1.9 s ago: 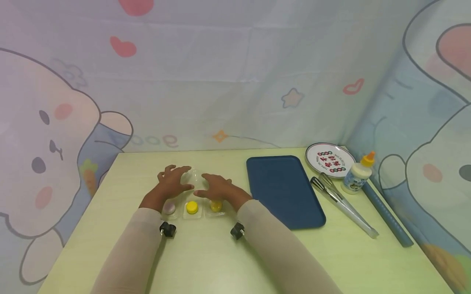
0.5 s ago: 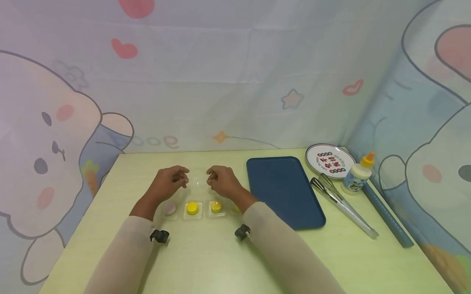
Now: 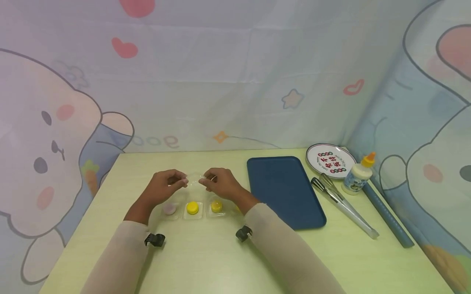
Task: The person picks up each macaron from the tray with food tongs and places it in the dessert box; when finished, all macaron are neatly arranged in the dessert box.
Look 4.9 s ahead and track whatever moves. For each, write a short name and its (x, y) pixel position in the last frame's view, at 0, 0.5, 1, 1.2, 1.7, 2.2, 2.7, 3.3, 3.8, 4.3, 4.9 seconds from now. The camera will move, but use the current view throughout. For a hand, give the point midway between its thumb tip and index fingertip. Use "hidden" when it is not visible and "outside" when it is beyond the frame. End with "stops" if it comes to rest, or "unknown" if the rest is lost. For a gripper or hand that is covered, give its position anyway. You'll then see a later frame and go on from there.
clear plastic dome lid: (194, 180) (193, 185) (191, 191) (191, 192) (192, 201) (193, 204) stops
left hand: (188, 178) (186, 181) (187, 188) (187, 189) (186, 197) (188, 202) (188, 204) (188, 205) (189, 206) (189, 206) (179, 193)
right hand: (202, 178) (201, 183) (199, 188) (199, 189) (199, 198) (201, 201) (200, 203) (201, 204) (201, 204) (201, 204) (200, 200)

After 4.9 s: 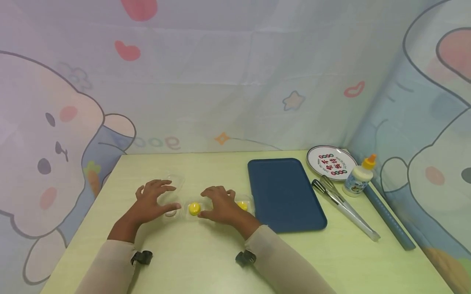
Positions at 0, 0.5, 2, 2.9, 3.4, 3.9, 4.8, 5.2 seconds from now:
left hand: (180, 194) (173, 183) (168, 179) (168, 176) (167, 174) (167, 176) (166, 178) (166, 183)
right hand: (201, 201) (196, 194) (183, 184) (180, 181) (185, 180) (186, 178) (181, 179) (180, 184)

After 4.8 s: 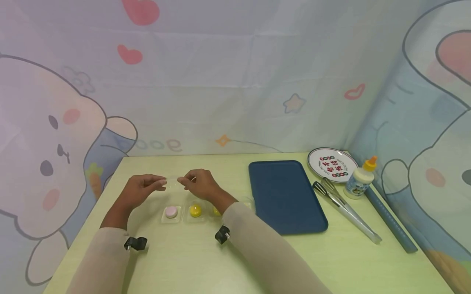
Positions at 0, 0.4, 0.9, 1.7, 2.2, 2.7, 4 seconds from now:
clear plastic dome lid: (173, 185) (171, 189) (170, 194) (170, 207) (170, 210) stops
left hand: (168, 179) (167, 185) (167, 190) (166, 204) (165, 207) (166, 207) (168, 199)
right hand: (182, 180) (182, 186) (180, 192) (178, 204) (177, 207) (178, 208) (187, 201)

